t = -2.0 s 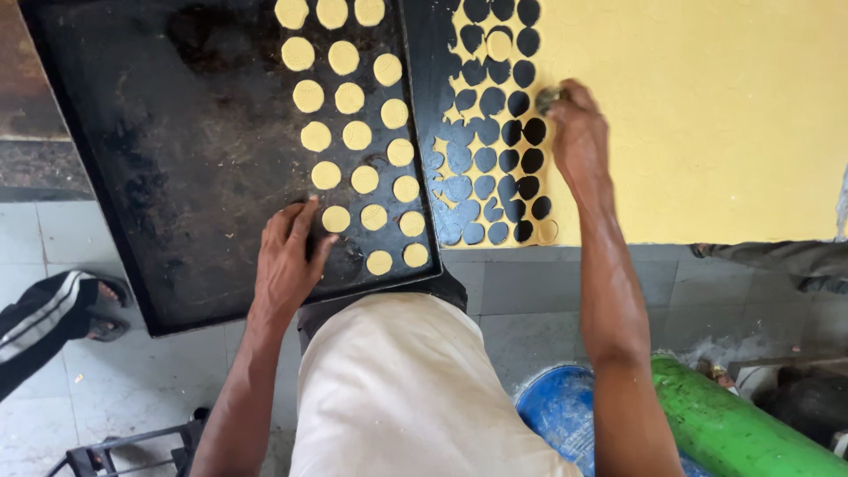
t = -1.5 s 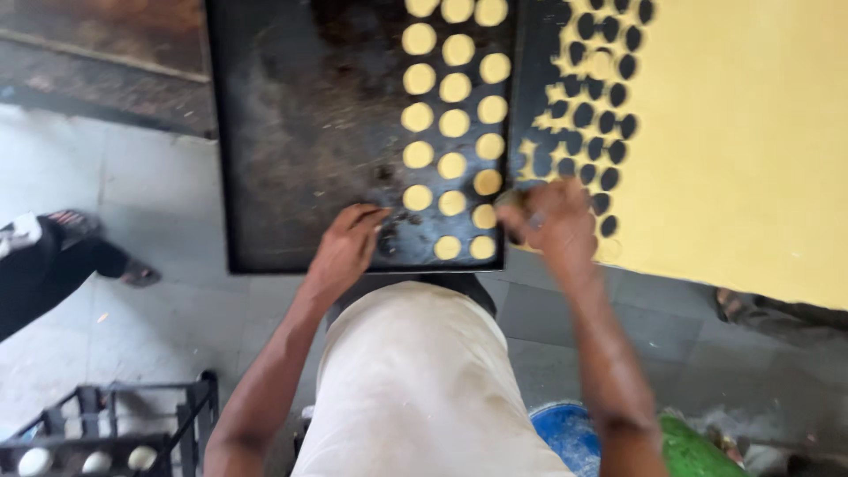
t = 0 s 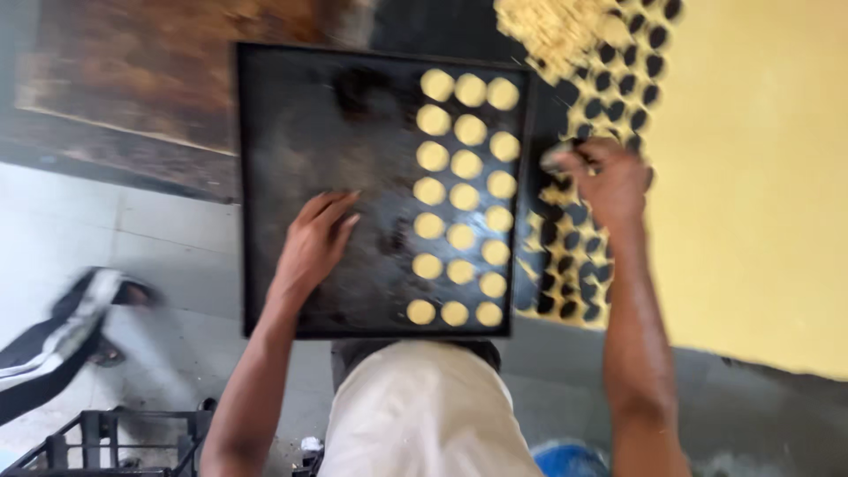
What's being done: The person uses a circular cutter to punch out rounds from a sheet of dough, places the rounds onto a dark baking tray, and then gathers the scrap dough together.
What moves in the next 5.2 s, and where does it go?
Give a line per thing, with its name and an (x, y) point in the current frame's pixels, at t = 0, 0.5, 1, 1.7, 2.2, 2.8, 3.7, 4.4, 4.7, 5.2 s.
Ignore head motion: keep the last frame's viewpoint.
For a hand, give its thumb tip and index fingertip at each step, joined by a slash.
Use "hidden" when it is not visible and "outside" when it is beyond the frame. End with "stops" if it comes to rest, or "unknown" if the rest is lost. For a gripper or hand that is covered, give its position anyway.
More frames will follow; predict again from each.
round metal dough cutter: (558, 159) (471, 113) (689, 159) (418, 123) (660, 168) (680, 129) (683, 135) (584, 128) (411, 154) (694, 108)
yellow dough round: hidden hidden hidden hidden (404, 116) (416, 100) stops
left hand: (353, 217)/(354, 192) (414, 92)/(402, 57) (422, 88)/(403, 61) (381, 133)/(392, 96) (411, 134)/(405, 99) (403, 146)/(399, 122) (409, 161)/(400, 131) (388, 186)/(387, 162) (378, 187)/(382, 149) (408, 195)/(397, 162)
right hand: (560, 158)/(572, 152) (472, 124)/(485, 121) (684, 178)/(677, 171) (410, 131)/(441, 122) (663, 179)/(651, 172) (678, 120)/(694, 116) (693, 147)/(680, 137) (588, 133)/(608, 132) (414, 171)/(430, 157) (709, 120)/(699, 118)

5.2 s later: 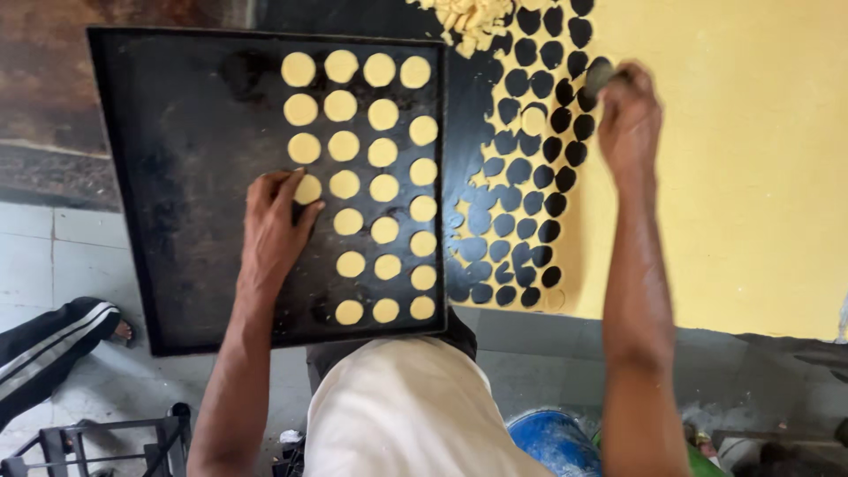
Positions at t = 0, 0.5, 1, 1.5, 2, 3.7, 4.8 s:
round metal dough cutter: (600, 77) (611, 29) (324, 198) (611, 47) outside hidden (492, 192)
yellow dough round: hidden hidden (298, 221) (318, 220) (326, 224) stops
left hand: (318, 207)/(300, 174) (297, 239)/(281, 218) (296, 235)/(291, 202) (328, 233)/(313, 205) (316, 246)/(306, 229) (318, 287)/(314, 265) (316, 302)/(321, 269)
right hand: (616, 87)/(606, 87) (619, 20)/(630, 13) (323, 205)/(337, 192) (626, 55)/(612, 55) outside unknown

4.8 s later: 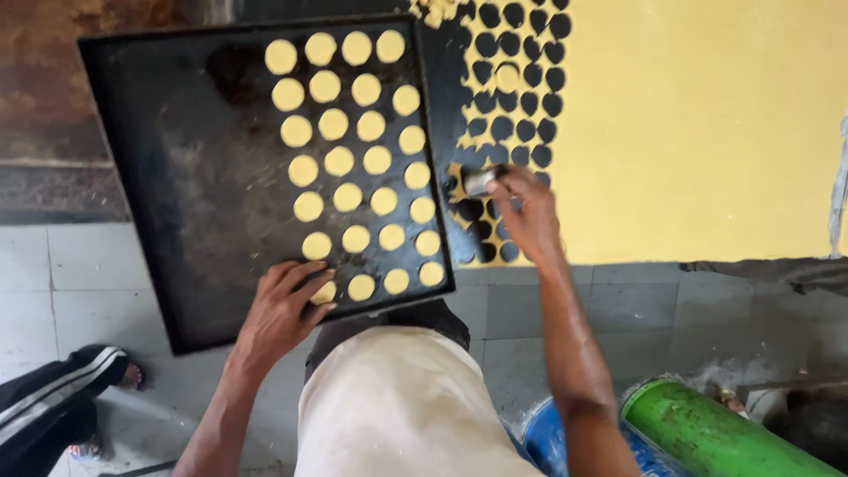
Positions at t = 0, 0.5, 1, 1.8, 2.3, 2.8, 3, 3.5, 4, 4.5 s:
round metal dough cutter: (481, 180) (532, 68) outside (430, 166) (550, 278) (586, 280) (558, 270) (473, 264) (511, 260) (552, 262)
yellow dough round: (322, 291) (338, 318) stops
yellow dough round: hidden hidden hidden (238, 102) (261, 98) stops
yellow dough round: outside outside outside outside (508, 8) (419, 58) (377, 81) (270, 131) (256, 131) (256, 131)
yellow dough round: (506, 78) (506, 78) (506, 78) (506, 78) (506, 78) (506, 78) (506, 78) (506, 78) (506, 78) (477, 99)
left hand: (328, 307)/(329, 274) (341, 266)/(339, 241) (304, 256)/(300, 235) (257, 120)/(231, 98) (492, 42)/(502, 9) unknown

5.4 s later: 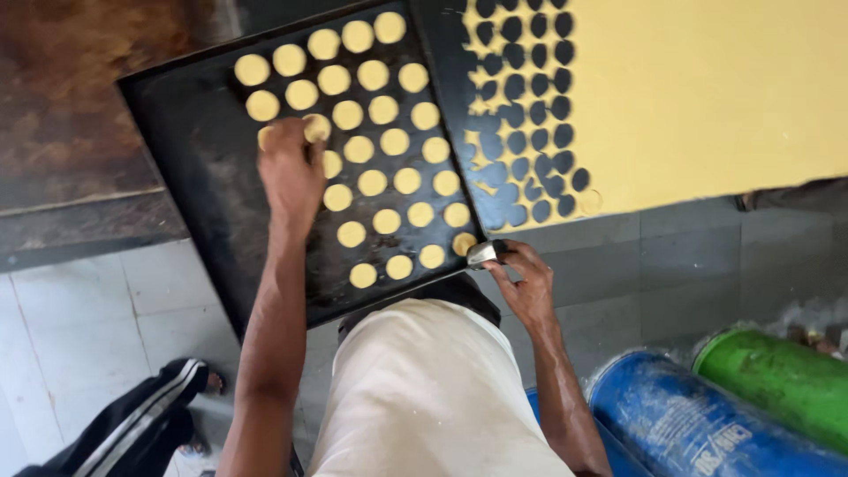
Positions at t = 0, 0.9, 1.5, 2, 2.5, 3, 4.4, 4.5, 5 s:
round metal dough cutter: (484, 253) (594, 266) (593, 257) (591, 258) (575, 242) (491, 269) (595, 181) (517, 194) (340, 206)
yellow dough round: (268, 138) (255, 157) stops
yellow dough round: (590, 201) (590, 201) (590, 201) (593, 201) (371, 200) (271, 202) (244, 186) stops
left hand: (322, 140)/(315, 125) (537, 205)/(545, 184) (561, 216)/(558, 197) (574, 213)/(582, 190) (370, 201)/(351, 172) (277, 189)/(261, 171) (274, 250)/(269, 239) (273, 251)/(270, 236) (281, 243)/(270, 211)
right hand: (486, 264)/(497, 254) (595, 272)/(602, 270) (596, 262)/(601, 258) (593, 262)/(599, 260) (576, 249)/(585, 244) (495, 279)/(505, 274) (587, 184)/(603, 175) (513, 199)/(533, 187) (338, 207)/(350, 194)

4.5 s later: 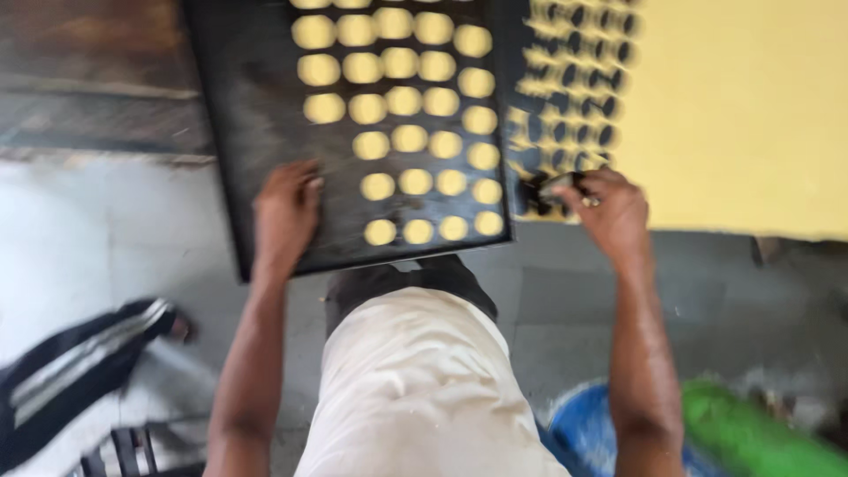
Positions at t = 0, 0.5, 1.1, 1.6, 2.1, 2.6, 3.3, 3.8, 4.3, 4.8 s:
round metal dough cutter: (560, 187) (396, 146) (649, 188) (571, 176) (404, 175) (629, 180) (391, 233) (488, 179) (597, 238) (535, 200)
yellow dough round: hidden hidden hidden hidden (302, 199) (322, 195) (326, 202) stops
left hand: (311, 178)/(312, 162) (320, 173)/(320, 136) (328, 173)/(305, 141) (302, 198)/(298, 175) (319, 216)/(313, 181) (330, 209)/(309, 175) (307, 237)/(319, 211) (297, 219)/(279, 186) (393, 257)/(376, 220) (443, 272)/(443, 264)
right hand: (557, 191)/(577, 184) (394, 146)/(409, 138) (651, 205)/(644, 197) (571, 179)/(588, 174) (399, 182)/(409, 178) (638, 192)/(630, 184) (387, 243)/(402, 222) (491, 197)/(490, 189) (600, 249)/(583, 245) (493, 246)/(538, 193)

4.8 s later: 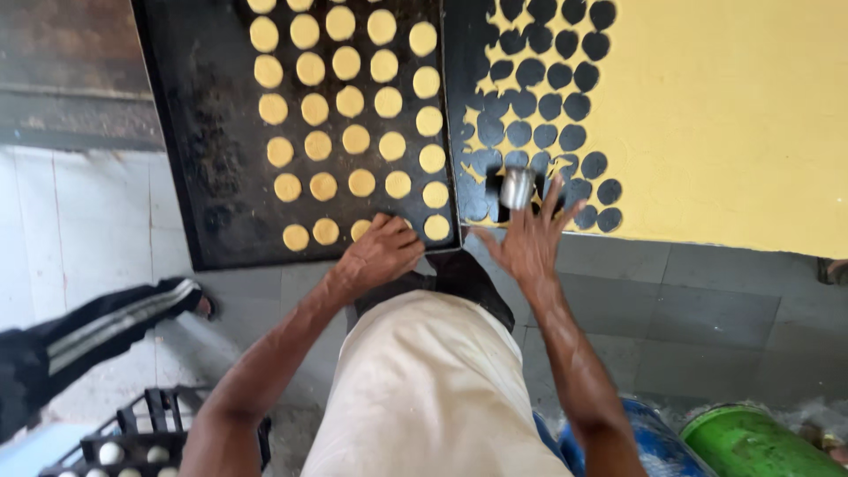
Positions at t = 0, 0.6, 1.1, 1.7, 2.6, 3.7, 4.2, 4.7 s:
round metal dough cutter: (517, 188) (524, 78) (595, 187) outside outside hidden hidden hidden
perforated dough trimmings: (525, 113) (501, 108) (539, 59) outside outside hidden hidden hidden
left hand: (418, 260)/(417, 252) (415, 262)/(412, 251) (430, 258)/(424, 247) (435, 261)/(431, 247) (466, 102)/(447, 9) (497, 30)/outside (546, 22)/outside outside
right hand: (470, 235)/(523, 180) (466, 126)/(531, 76) (520, 198)/(588, 177) (513, 21)/outside (488, 17)/outside unknown

